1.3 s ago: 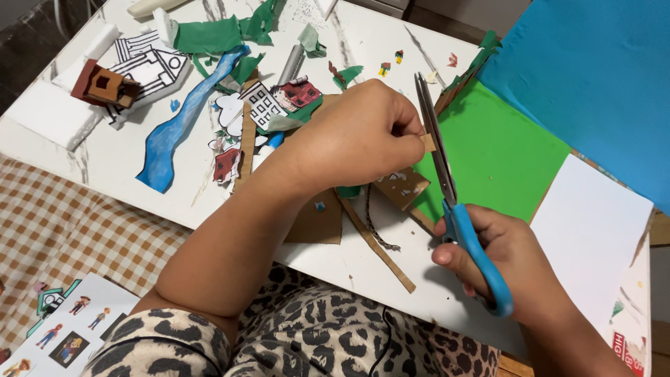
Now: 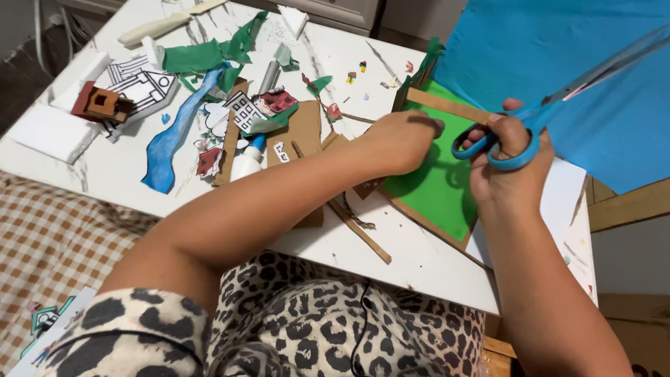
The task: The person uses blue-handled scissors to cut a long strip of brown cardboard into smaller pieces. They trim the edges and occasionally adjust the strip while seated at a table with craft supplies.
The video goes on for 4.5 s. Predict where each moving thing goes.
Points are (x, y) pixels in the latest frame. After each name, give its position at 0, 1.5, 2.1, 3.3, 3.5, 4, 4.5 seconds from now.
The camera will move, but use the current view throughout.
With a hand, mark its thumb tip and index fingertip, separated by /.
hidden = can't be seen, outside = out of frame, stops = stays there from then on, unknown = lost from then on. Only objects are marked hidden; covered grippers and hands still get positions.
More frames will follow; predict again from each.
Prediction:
blue-handled scissors: (542, 113) (536, 104) (545, 93) (535, 103) (559, 99) (414, 142) (418, 138)
long brown cardboard strip: (450, 107) (442, 107) (439, 101) (452, 115) (458, 110) (434, 21) (471, 75)
left hand: (420, 145)/(430, 139) (374, 123)/(371, 122) (391, 105)/(386, 104) (407, 117)/(417, 103) (402, 115)/(407, 108) (374, 60)/(373, 60) (401, 81)/(405, 74)
right hand: (500, 117)/(513, 104) (488, 112)/(510, 96) (487, 102)/(512, 90) (481, 118)/(502, 96) (497, 109)/(523, 93) (417, 194)/(394, 155) (412, 194)/(402, 152)

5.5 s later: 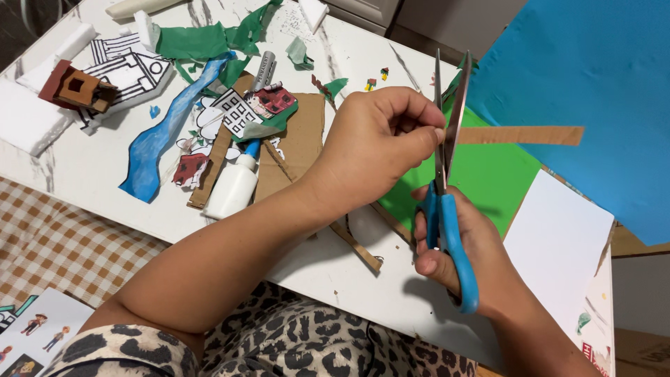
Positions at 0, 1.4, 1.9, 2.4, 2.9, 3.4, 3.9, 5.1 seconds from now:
blue-handled scissors: (441, 192) (445, 195) (446, 197) (446, 199) (447, 197) (442, 197) (454, 194) (440, 204)
long brown cardboard strip: (513, 135) (513, 63) (480, 63) (474, 68) (474, 64) (434, 65) (410, 110) (381, 112)
left hand: (440, 133)/(440, 126) (440, 127)/(434, 134) (446, 138)/(446, 144) (449, 141)/(447, 148) (449, 137)/(446, 145) (436, 107)/(435, 81) (441, 129)/(427, 103) (420, 121)/(407, 100)
right hand: (419, 263)/(416, 198) (414, 266)/(420, 206) (418, 267)/(421, 220) (414, 263)/(427, 231) (416, 264)/(428, 227) (411, 269)/(416, 206) (424, 265)/(424, 200) (420, 277)/(413, 202)

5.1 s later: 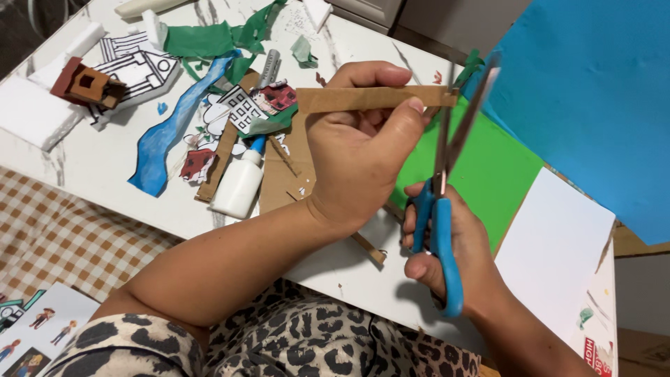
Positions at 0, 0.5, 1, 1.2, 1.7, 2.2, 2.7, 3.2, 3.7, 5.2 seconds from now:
long brown cardboard strip: (377, 98) (389, 118) (391, 123) (392, 124) (390, 125) (383, 105) (392, 115) (393, 121) (391, 123) (454, 56)
left hand: (417, 108)/(403, 86) (431, 131)/(419, 105) (432, 134)/(420, 109) (432, 133)/(422, 113) (430, 132)/(420, 112) (422, 113)/(411, 98) (431, 128)/(418, 105) (433, 130)/(421, 107) (430, 132)/(421, 110) (443, 88)/(446, 68)
right hand: (415, 270)/(410, 193) (415, 269)/(412, 195) (416, 263)/(414, 197) (414, 261)/(414, 197) (410, 260)/(414, 196) (414, 274)/(408, 196) (423, 266)/(413, 191) (427, 269)/(412, 190) (421, 265)/(414, 194) (434, 273)/(426, 211)

